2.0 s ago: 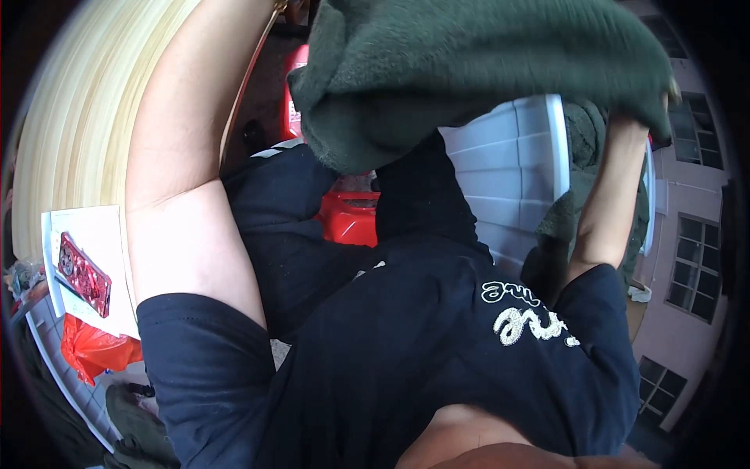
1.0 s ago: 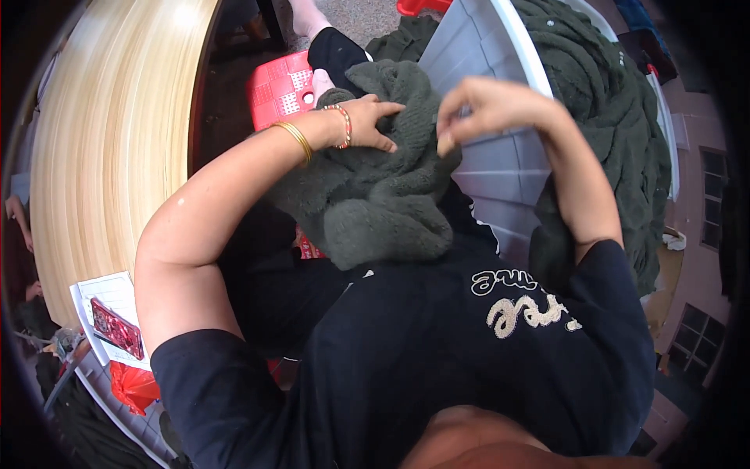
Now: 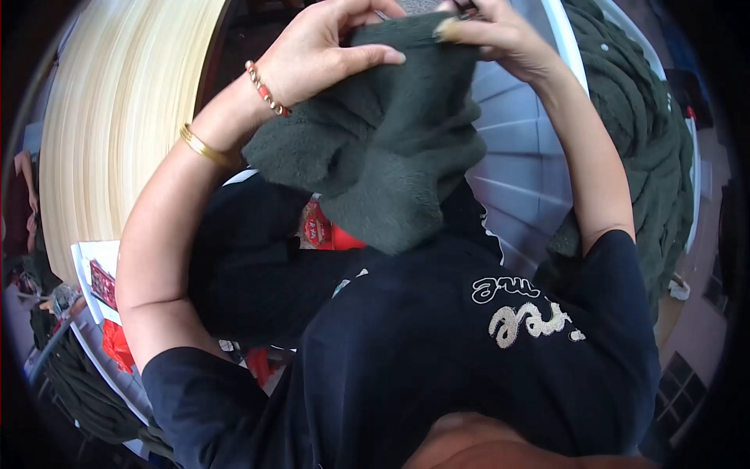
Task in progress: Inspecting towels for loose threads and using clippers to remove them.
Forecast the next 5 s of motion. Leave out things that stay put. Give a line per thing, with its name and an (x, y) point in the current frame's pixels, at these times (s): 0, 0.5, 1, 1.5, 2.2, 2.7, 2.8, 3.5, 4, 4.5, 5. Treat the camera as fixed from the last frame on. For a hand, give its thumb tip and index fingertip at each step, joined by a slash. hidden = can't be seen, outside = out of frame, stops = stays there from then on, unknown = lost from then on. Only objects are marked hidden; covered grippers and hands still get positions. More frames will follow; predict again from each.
dark green fuzzy garment with buttons: (381, 135) (419, 74) (429, 53) (387, 142) (377, 187) (381, 138) (388, 137) (385, 171) (391, 173) (398, 176) (399, 179)
small black thread clippers: (463, 7) (412, 83) (363, 168) (328, 236) (366, 176) (354, 189) (364, 188) (450, 104) (470, 106) (475, 111) (470, 113)
left hand: (407, 57)/(414, 29) (354, 28)/(366, 4) outside (342, 85)/(340, 93) (335, 105)/(350, 110) (331, 136)/(345, 131) (341, 143)/(345, 134) (378, 77)/(383, 87) (368, 71)/(374, 79) (399, 107)/(409, 84) (406, 114)/(412, 95)

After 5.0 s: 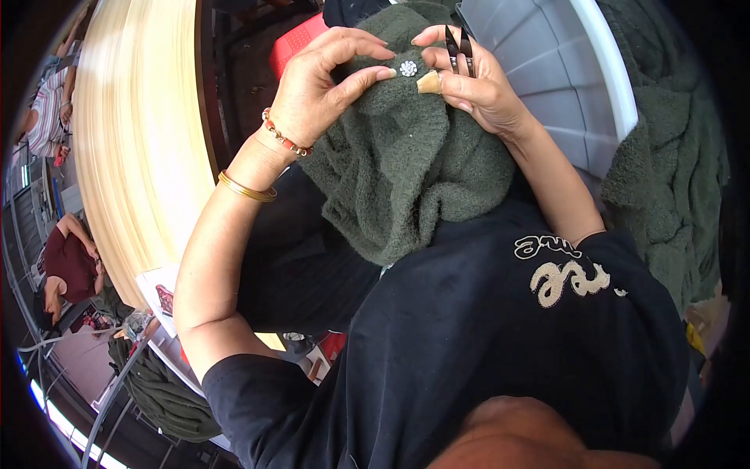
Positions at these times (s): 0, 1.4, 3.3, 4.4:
small black thread clippers: (459, 53) (492, 39) (393, 51) (488, 25)
left hand: (388, 77)/(386, 55) (363, 74)/(372, 54) (364, 45)/(372, 41) (352, 38)/(376, 45)
right hand: (439, 79)/(418, 40) (483, 59)/(460, 26) (407, 59)/(385, 54) (486, 50)/(478, 35)

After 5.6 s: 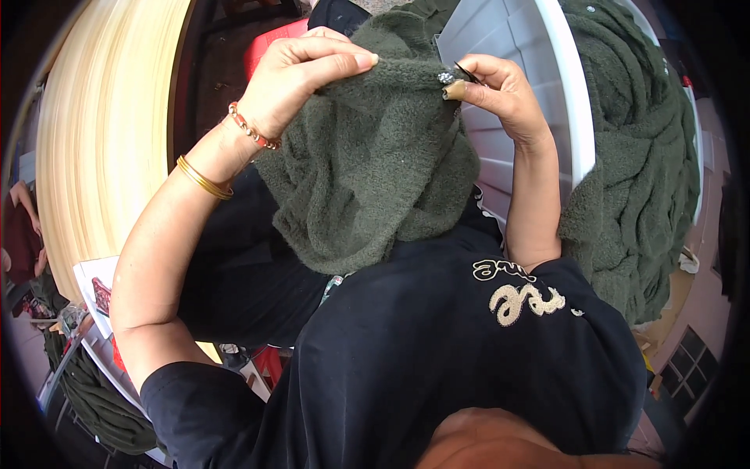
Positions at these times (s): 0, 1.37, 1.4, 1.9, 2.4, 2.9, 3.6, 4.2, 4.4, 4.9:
dark green fuzzy garment with buttons: (369, 152) (363, 167) (363, 167) (360, 166) (365, 172) (369, 162) (371, 155) (365, 167) stops
small black thread clippers: (465, 74) (403, 71) (403, 71) (400, 80) (398, 86) (455, 81) (466, 83) (396, 68) (393, 69) (394, 74)
left hand: (364, 67)/(373, 62) (363, 56)/(375, 55) (364, 56)/(376, 56) (374, 60)/(387, 61) (374, 67)/(384, 71) (343, 56)/(352, 64) (363, 78)/(370, 70) (365, 60)/(362, 62) (363, 58)/(359, 60) (369, 60)/(362, 58)
right hand: (455, 92)/(453, 89) (424, 78)/(402, 66) (424, 78)/(402, 66) (420, 86)/(399, 77) (413, 98)/(393, 76) (438, 101)/(428, 89) (451, 98)/(439, 86) (404, 79)/(390, 62) (404, 79)/(390, 63) (405, 84)/(387, 73)

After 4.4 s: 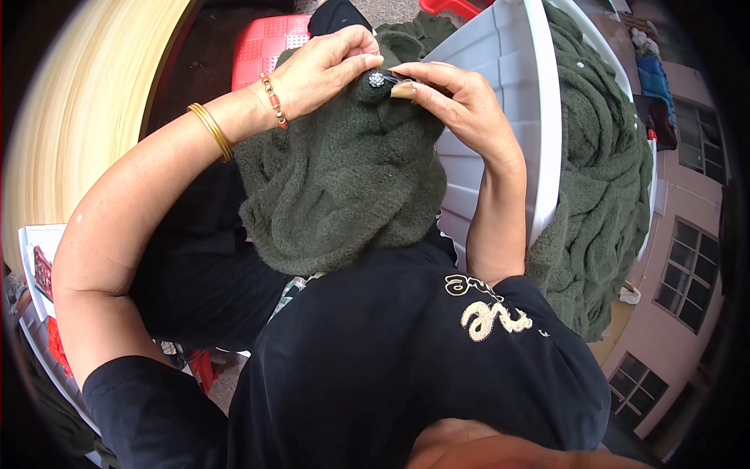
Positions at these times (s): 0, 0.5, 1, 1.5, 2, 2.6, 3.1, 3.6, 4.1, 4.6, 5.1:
dark green fuzzy garment with buttons: (346, 170) (348, 170) (348, 160) (354, 123) hidden hidden hidden hidden hidden hidden hidden
dark green fuzzy garment with buttons: hidden hidden hidden hidden hidden hidden (607, 254) (607, 254) (687, 224) (491, 263) (501, 190)
small black thread clippers: (402, 79) (402, 83) (411, 76) (462, 57) (490, 65) (567, 76) (627, 95) (599, 67) (518, 10) outside (360, 118)
left hand: (377, 60)/(368, 61) (384, 64)/(374, 61) (367, 60)/(353, 55) (355, 182)/(356, 162) unknown
right hand: (411, 90)/(399, 72) (411, 95)/(394, 81) (423, 88)/(408, 73) (473, 75)/(464, 56) (495, 76)/(490, 58) (556, 57)/(548, 26) (611, 95)/(628, 91) (623, 182)/(622, 182) unknown

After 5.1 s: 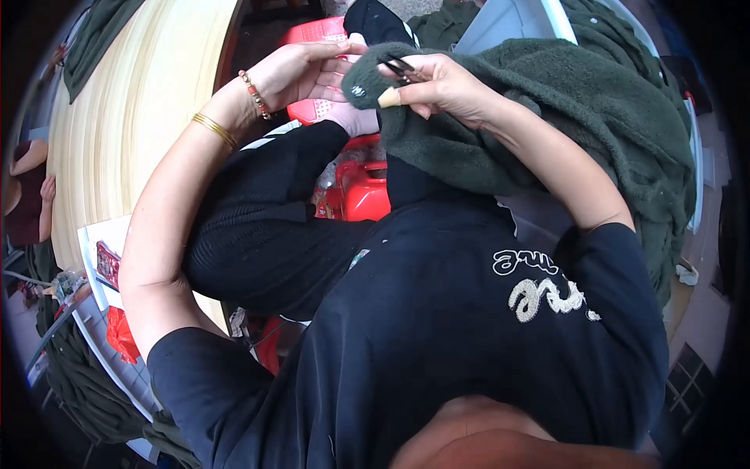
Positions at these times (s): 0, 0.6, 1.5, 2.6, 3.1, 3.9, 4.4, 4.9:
dark green fuzzy garment with buttons: (545, 117) (497, 130) (504, 144) (513, 127) (519, 119) (510, 108) (501, 96) (507, 98)
small black thread clippers: (402, 70) (417, 65) (440, 57) (444, 32) (462, 22) (487, 8) (521, 26) (527, 28)
left hand: (348, 45)/(369, 58) (362, 77)/(369, 71) (392, 52)/(400, 52) (397, 29)/(402, 27) (374, 15)/(394, 23) (376, 23)/(384, 20) (359, 9)/(381, 14) (372, 29)/(388, 16)
right hand: (390, 95)/(375, 80) (439, 44)/(433, 38) (432, 72)/(419, 71) (435, 52)/(431, 60) (456, 12)/(447, 18) (467, 6)/(456, 9) outside outside

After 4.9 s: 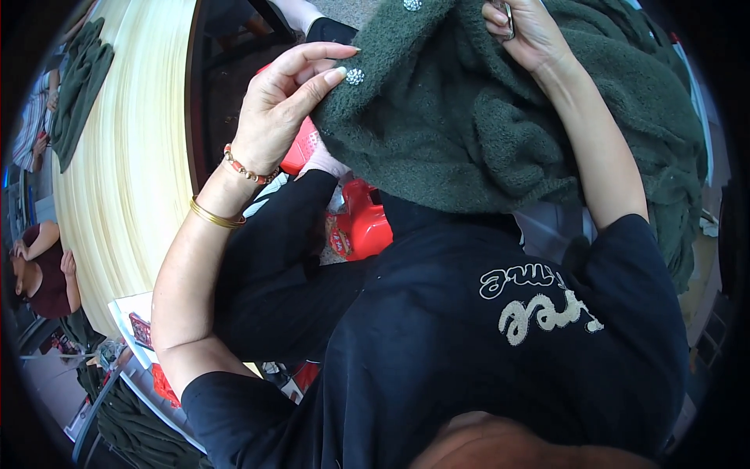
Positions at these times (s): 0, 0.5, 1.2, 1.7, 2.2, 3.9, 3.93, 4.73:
dark green fuzzy garment with buttons: (498, 117) (500, 132) (503, 143) (502, 143) (507, 142) (518, 130) stops
small black thread clippers: (507, 21) (471, 38) (400, 78) (396, 87) (394, 90) (452, 1) outside (443, 12)
left hand: (335, 75)/(349, 53) (332, 61)/(334, 54) (341, 68)/(347, 58) (345, 69)/(352, 60) (352, 66)/(351, 61) (341, 62)/(367, 59) (343, 62)/(368, 54) (374, 80)/(370, 46)
right hand: outside (430, 14)/(421, 6) (402, 95)/(380, 70) (417, 96)/(394, 72) (409, 88)/(384, 72) (432, 23)/(425, 28) (433, 21)/(428, 28) (409, 24)/(417, 36)

